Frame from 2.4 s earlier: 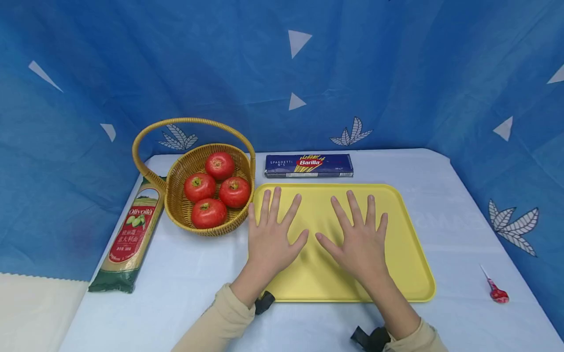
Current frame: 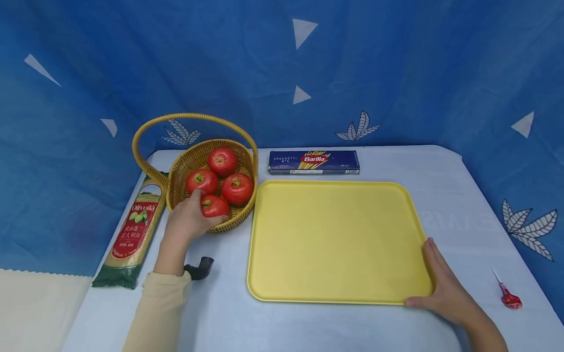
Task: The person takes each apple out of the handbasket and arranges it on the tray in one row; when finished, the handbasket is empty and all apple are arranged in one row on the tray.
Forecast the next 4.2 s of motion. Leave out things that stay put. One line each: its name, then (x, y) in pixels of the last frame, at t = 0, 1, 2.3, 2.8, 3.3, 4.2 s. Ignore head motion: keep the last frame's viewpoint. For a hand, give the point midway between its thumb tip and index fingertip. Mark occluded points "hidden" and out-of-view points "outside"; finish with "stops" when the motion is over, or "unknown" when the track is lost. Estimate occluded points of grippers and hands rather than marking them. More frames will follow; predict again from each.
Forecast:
red apple: (212, 208) (204, 198) (387, 213) (402, 210) (399, 210) (395, 210)
left hand: (210, 205) (205, 195) (394, 212) (408, 208) (406, 209) (361, 213)

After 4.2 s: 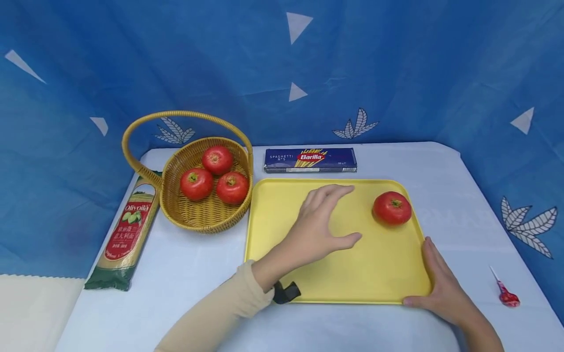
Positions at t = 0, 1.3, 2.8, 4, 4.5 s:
red apple: (233, 188) (233, 187) (224, 183) (327, 200) (348, 201)
left hand: (357, 211) (227, 187) (225, 180) (331, 201) (352, 202)

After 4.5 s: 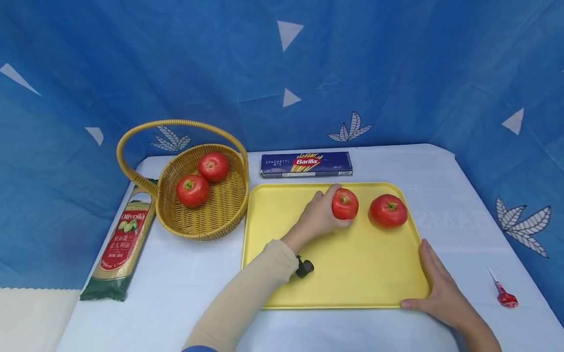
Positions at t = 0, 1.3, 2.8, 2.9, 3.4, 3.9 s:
left hand: (348, 205) (355, 208) (225, 195) (207, 190) (184, 182) (187, 184)

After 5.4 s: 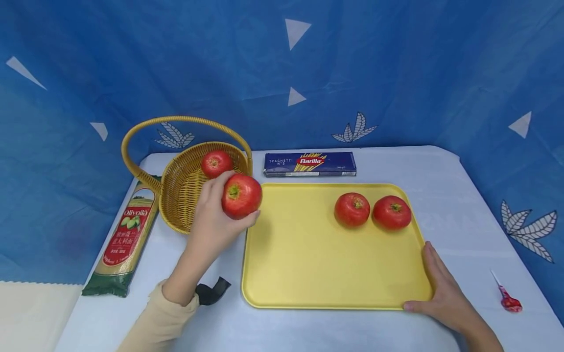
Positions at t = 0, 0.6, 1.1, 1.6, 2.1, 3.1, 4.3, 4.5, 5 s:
red apple: (241, 197) (304, 207) (314, 206) stops
left hand: (244, 193) (308, 205) (318, 204) (321, 206) (321, 207) (219, 175) (217, 162) (215, 164) (215, 166)

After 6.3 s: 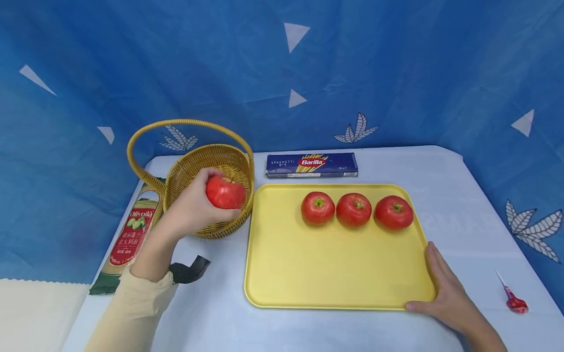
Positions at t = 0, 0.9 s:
red apple: (226, 193) (280, 212)
left hand: (228, 193) (282, 212)

